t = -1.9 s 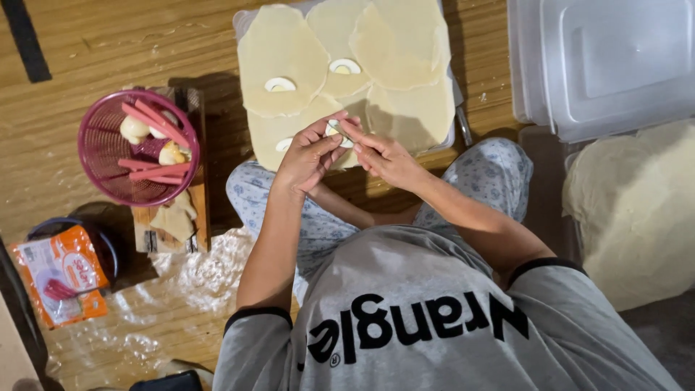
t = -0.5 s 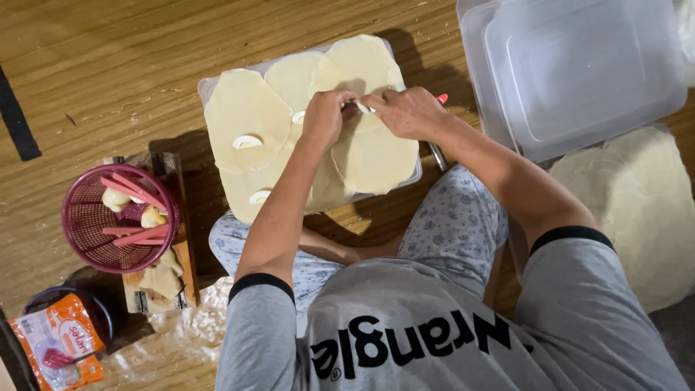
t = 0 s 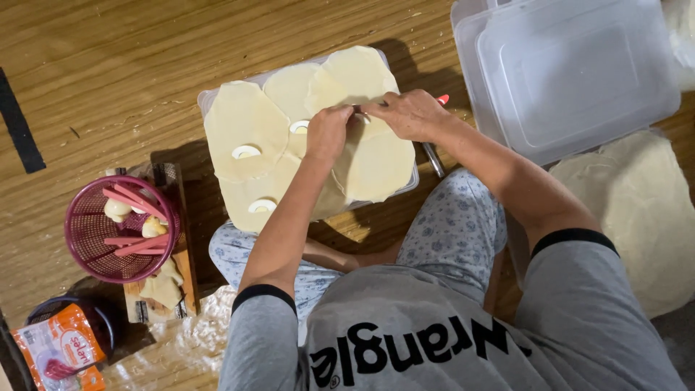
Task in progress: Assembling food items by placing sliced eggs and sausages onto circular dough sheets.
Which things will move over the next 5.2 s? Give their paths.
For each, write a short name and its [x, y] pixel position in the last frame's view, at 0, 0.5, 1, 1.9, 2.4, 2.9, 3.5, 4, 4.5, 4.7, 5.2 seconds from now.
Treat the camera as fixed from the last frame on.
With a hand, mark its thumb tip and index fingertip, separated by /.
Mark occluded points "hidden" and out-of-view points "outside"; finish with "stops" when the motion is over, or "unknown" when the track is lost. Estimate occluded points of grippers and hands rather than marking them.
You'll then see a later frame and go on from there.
small red-handled knife: [400, 106] [400, 125] [348, 207] [371, 194] [410, 176] [417, 171] [422, 156] [425, 166] [424, 171] [423, 174] [416, 182]
boiled egg slice: hidden hidden hidden [352, 173] [376, 168] [380, 166] [374, 166] stops
boiled egg piece: hidden [323, 139] [320, 177] [348, 174] [323, 171] [356, 169] hidden hidden [325, 187] stops
left hand: [353, 118]/[350, 121] [329, 116]/[326, 117] [325, 186]/[325, 157] [356, 187]/[357, 157] [349, 167]/[343, 163] [370, 170]/[370, 164] [365, 171]/[362, 164] [313, 193]/[319, 181] [326, 197]/[331, 175] [324, 195]/[326, 176] [309, 180]/[306, 174]
right hand: [383, 118]/[367, 110] [395, 135]/[392, 114] [339, 195]/[327, 179] [369, 193]/[358, 175] [398, 181]/[383, 153] [401, 176]/[381, 163] [417, 163]/[391, 149] [416, 173]/[406, 146] [416, 180]/[405, 151] [414, 184]/[404, 155] [410, 191]/[400, 163]

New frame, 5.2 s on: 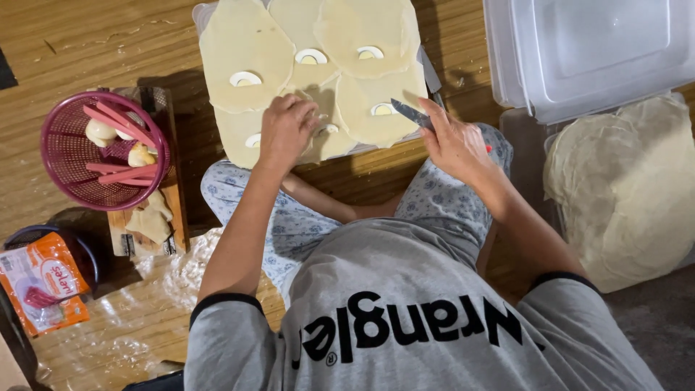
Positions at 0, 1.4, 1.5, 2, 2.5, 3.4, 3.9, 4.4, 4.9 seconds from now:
small red-handled knife: [434, 124] [453, 124] [456, 124] [461, 126] [451, 128] [400, 182] [383, 179] [318, 159] [332, 155]
pink sausage piece: hidden hidden hidden hidden hidden hidden [81, 118] [206, 122] [290, 131]
left hand: [317, 119]/[314, 112] [323, 119]/[323, 114] [323, 119]/[325, 111] [354, 53]/[359, 49] [355, 57]/[357, 44] [108, 131]/[112, 138] [87, 119]/[93, 127] [206, 127]/[203, 102] [289, 134]/[293, 122]
right hand: [426, 134]/[420, 100] [444, 132]/[446, 102] [443, 132]/[447, 101] [455, 133]/[460, 104] [445, 140]/[449, 112] [397, 194]/[399, 173] [377, 185]/[376, 166] [308, 149]/[295, 136] [321, 146]/[309, 125]

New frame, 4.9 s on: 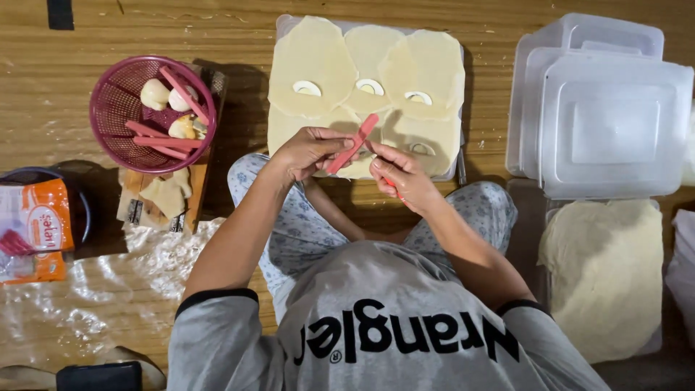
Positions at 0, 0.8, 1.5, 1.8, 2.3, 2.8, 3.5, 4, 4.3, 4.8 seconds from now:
small red-handled knife: [382, 174] [370, 175] [361, 160] [360, 159] [386, 170] [355, 173] [357, 170] [357, 150] [357, 148] [344, 161]
pink sausage piece: [353, 143] [344, 144] [337, 129] [324, 143] [332, 133] [342, 151] [345, 149] [320, 136] [320, 135] [327, 138]
left hand: [352, 145]/[356, 136] [343, 152]/[347, 136] [335, 137]/[337, 125] [333, 135]/[334, 125] [321, 128]/[327, 126] [336, 144]/[337, 131] [340, 145]/[341, 131] [319, 136]/[315, 121] [319, 135]/[317, 121] [325, 135]/[324, 120]
right hand: [376, 163]/[367, 143] [363, 166]/[357, 146] [355, 150]/[351, 132] [353, 148]/[347, 129] [388, 146]/[370, 159] [358, 168]/[350, 144] [355, 170]/[352, 144] [358, 147]/[348, 121] [356, 140]/[351, 121] [344, 158]/[337, 135]

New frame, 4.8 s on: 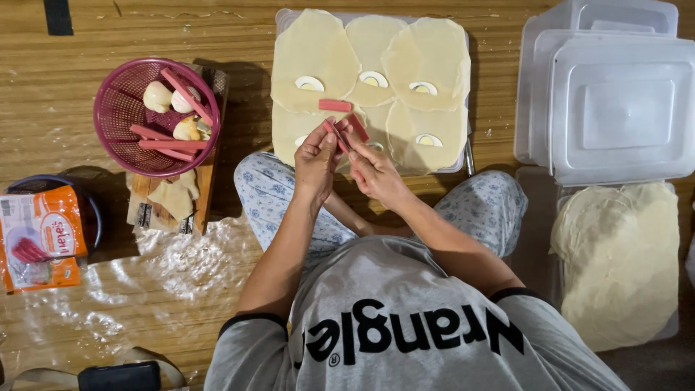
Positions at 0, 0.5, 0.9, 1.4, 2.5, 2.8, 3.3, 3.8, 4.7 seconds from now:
small red-handled knife: [353, 159] [356, 162] [369, 164] [381, 141] [379, 145] [383, 139] [367, 148] [365, 153] [362, 143]
pink sausage piece: [336, 136] [339, 140] [341, 127] [363, 128] stops
pink sausage piece: [336, 105] [336, 105] [336, 105] hidden hidden [347, 103] [347, 123] [348, 130] [330, 132]
left hand: [333, 133]/[331, 117] [340, 139]/[338, 121] [347, 137]/[342, 117] [336, 109]/[342, 101] [338, 105]/[336, 105] [346, 113]/[343, 100] [350, 125]/[348, 117] [352, 130]/[348, 118] [332, 130]/[327, 118]
right hand: [353, 155]/[346, 132] [355, 162]/[348, 139] [365, 146]/[356, 125] [383, 129]/[373, 121] [381, 135]/[369, 121] [386, 131]/[375, 115] [366, 148]/[361, 124] [365, 154]/[359, 130] [366, 143]/[358, 117]

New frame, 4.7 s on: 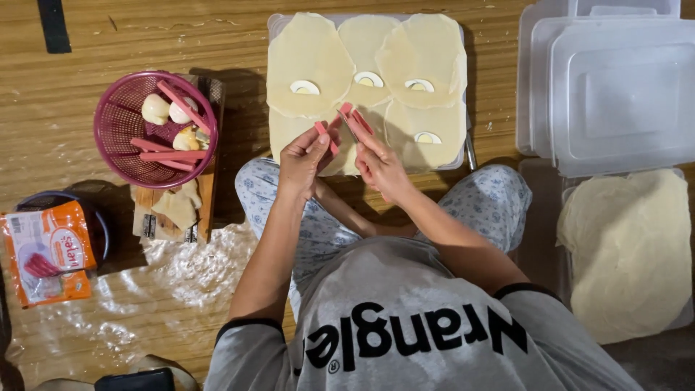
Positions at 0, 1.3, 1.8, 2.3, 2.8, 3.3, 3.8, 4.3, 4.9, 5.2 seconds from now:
small red-handled knife: [358, 147] [347, 158] [353, 162] [394, 162] [451, 82] [445, 82] [390, 123] [403, 109] [446, 130] [386, 131]
pink sausage piece: [326, 137] [331, 139] [335, 141] [352, 144] [363, 101] [378, 82] [369, 84] stops
pink sausage strip: hidden hidden hidden [371, 150] [418, 87] stops
pink sausage strip: [363, 123] [363, 123] [363, 123] [363, 123] [363, 123] [363, 123] [363, 123] [384, 106] [425, 139] [431, 141]
pink sausage strip: [343, 112] [343, 112] [343, 112] [343, 112] [343, 112] [343, 112] [343, 112] [343, 112] [345, 110] [327, 93]
left hand: [328, 135]/[323, 122] [332, 139]/[328, 126] [343, 146]/[336, 133] [368, 147]/[366, 137] [365, 112]/[368, 96] [378, 89]/[380, 79] [353, 82]/[345, 80] [341, 131]/[331, 125] [339, 120]/[330, 121] [321, 101]/[317, 104]
right hand: [362, 146]/[352, 121] [347, 162]/[338, 138] [350, 163]/[343, 137] [389, 145]/[375, 144] [433, 86]/[436, 87] [429, 86]/[439, 70] [377, 134]/[379, 123] [387, 115]/[393, 109] [435, 137]/[439, 133] [377, 141]/[381, 133]

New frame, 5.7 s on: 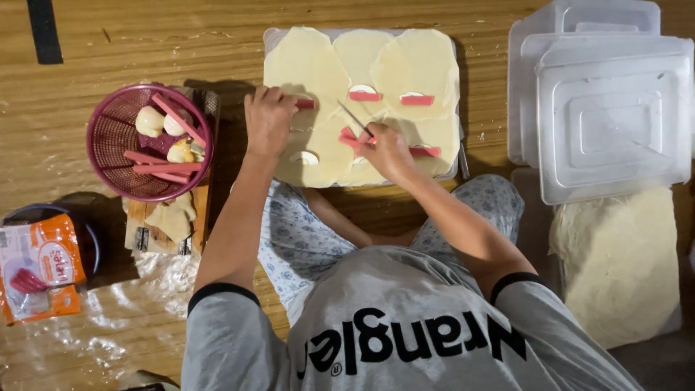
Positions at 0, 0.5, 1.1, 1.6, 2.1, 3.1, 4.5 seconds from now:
small red-handled knife: [369, 134] [385, 153] [382, 149] [378, 149] [377, 147] [470, 120] outside
plastic lid tray with six dough sheets: [362, 106] [362, 106] [362, 106] [362, 106] [362, 106] [364, 107] [634, 105]
boiled egg slice: [413, 95] [413, 95] [413, 95] [413, 95] [413, 95] [417, 92] outside
boiled egg piece: [362, 160] [362, 160] [362, 160] hidden hidden [369, 152] [610, 150]
pink sausage piece: [354, 143] [368, 164] [369, 161] [366, 161] [365, 159] [375, 159] [624, 157]
pink sausage piece: [365, 97] [365, 97] [365, 97] [365, 97] [365, 97] [369, 95] [645, 87]
pink sausage strip: [417, 100] [417, 100] [417, 100] [417, 100] [417, 100] [423, 98] outside
pink sausage strip: [426, 151] [426, 151] [426, 151] [426, 151] [426, 151] [431, 150] [689, 164]
pink sausage strip: [301, 104] [298, 105] [298, 105] [298, 105] [298, 105] [303, 103] [580, 75]
pink sausage strip: [349, 135] [349, 135] [344, 138] [307, 161] [306, 160] [311, 160] [551, 138]
left hand: [298, 110]/[292, 107] [340, 134]/[339, 141] [347, 141]/[338, 137] [309, 162]/[295, 157] [305, 165]/[291, 155] [277, 129]/[270, 127] [544, 104]/[536, 80]
right hand: [353, 151]/[359, 143] [375, 168]/[378, 165] [369, 160]/[380, 156] [362, 163]/[379, 157] [361, 161]/[378, 156] [460, 120]/[459, 113] outside

